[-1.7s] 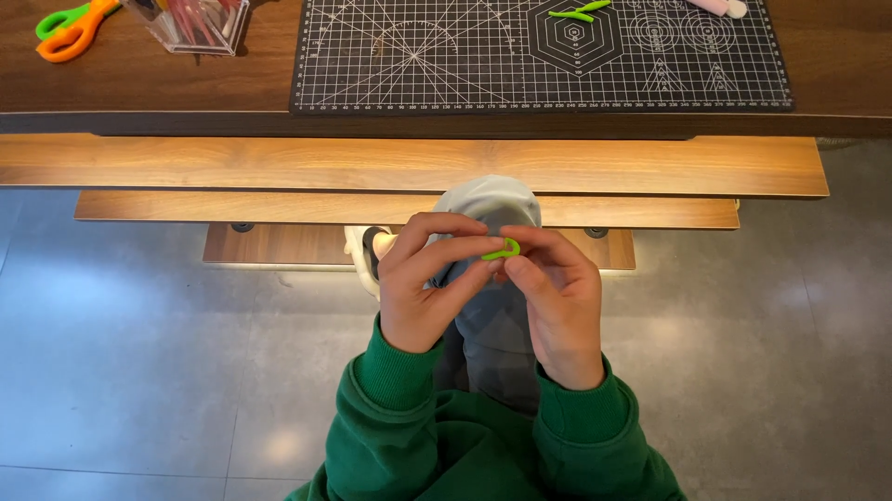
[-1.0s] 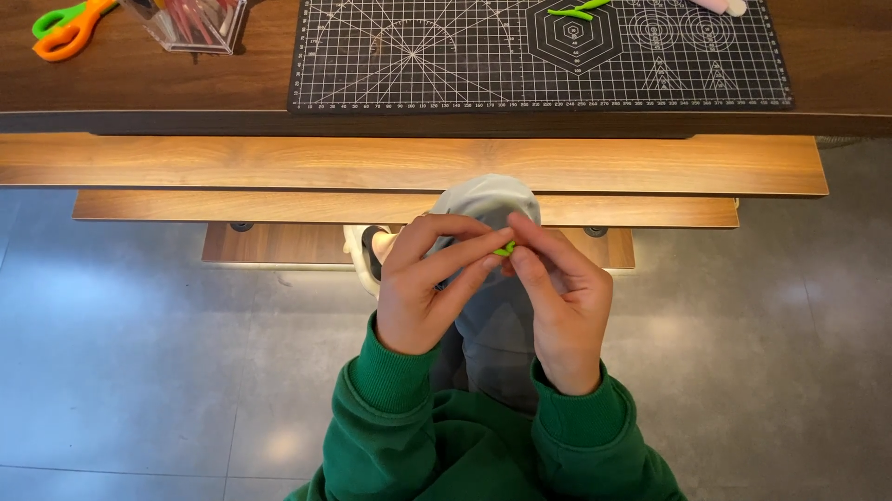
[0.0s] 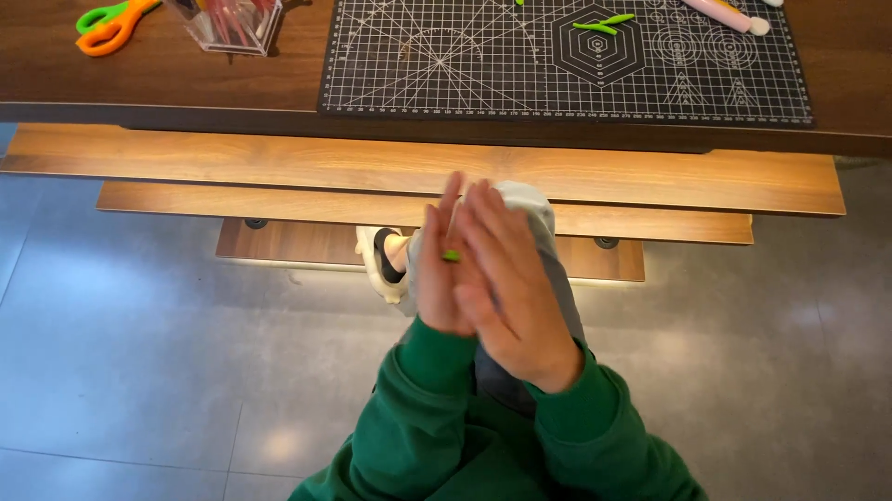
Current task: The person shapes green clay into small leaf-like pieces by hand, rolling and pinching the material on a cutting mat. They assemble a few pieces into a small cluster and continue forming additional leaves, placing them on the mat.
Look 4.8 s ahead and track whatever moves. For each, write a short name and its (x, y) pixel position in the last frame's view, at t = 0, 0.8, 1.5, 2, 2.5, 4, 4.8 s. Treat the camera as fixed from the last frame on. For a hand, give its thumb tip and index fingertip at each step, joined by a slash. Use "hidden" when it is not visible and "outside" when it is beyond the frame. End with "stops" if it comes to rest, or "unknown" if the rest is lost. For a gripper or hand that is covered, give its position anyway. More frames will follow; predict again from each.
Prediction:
left hand: (436, 207)/(459, 175) (336, 208)/(386, 137) (344, 220)/(399, 140) (471, 245)/(470, 214) (368, 209)/(428, 131) (408, 218)/(453, 156) (407, 205)/(458, 160)
right hand: (459, 283)/(457, 212) (409, 354)/(409, 236) (437, 378)/(435, 220) (335, 196)/(396, 103) (430, 232)/(440, 123) (408, 204)/(392, 118) (592, 187)/(535, 200)

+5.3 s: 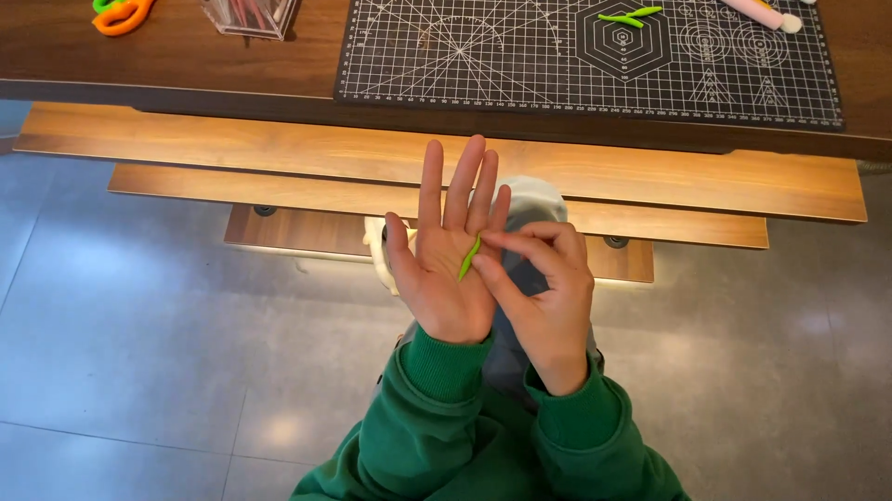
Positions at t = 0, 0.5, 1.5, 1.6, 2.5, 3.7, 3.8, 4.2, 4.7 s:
small green clay piece: (468, 257) (477, 262) (562, 247) (559, 246) (547, 252) (536, 21) (536, 21) (526, 23) (514, 26)
left hand: (392, 213)/(435, 147) (400, 224)/(448, 144) (550, 250)/(527, 209) (554, 252)/(545, 224) (552, 252)/(553, 239) (504, 38)/outside (493, 31)/outside (488, 40)/(476, 2) (484, 38)/(475, 5)
right hand: (484, 255)/(489, 235) (489, 261)/(492, 248) (576, 252)/(585, 248) (571, 251)/(578, 246) (573, 246)/(558, 248) (583, 77)/(577, 52) (541, 90)/(536, 21) (517, 134)/(503, 34) (526, 107)/(514, 12)

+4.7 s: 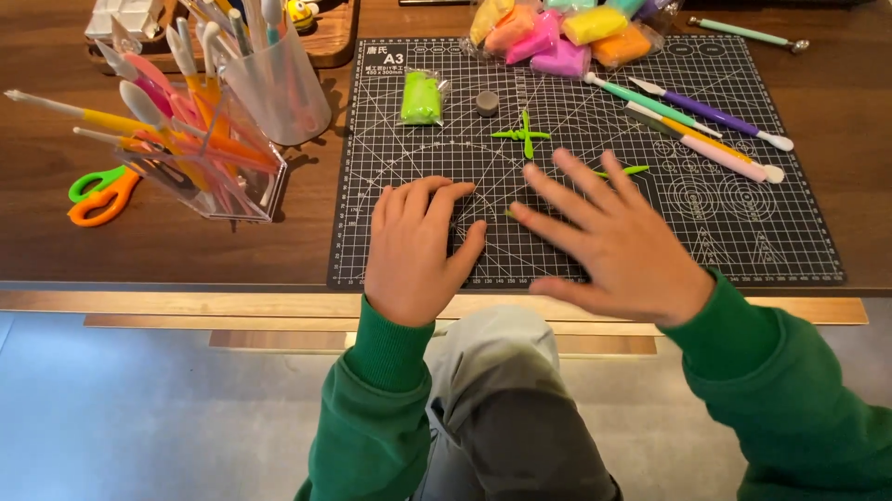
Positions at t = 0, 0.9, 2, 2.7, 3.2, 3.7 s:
small green clay piece: (510, 213) (533, 211) hidden (542, 208) (546, 212) (535, 224)
left hand: (480, 221)/(468, 188) (511, 234)/(508, 192) (580, 327)/(555, 224) (579, 289)/(551, 185) (585, 297)/(550, 190) (531, 268)/(493, 189)
right hand: (530, 293)/(509, 203) (731, 190)/(740, 153) (725, 190)/(742, 155) (723, 193)/(741, 155) (723, 193)/(744, 155) (733, 192)/(766, 145)

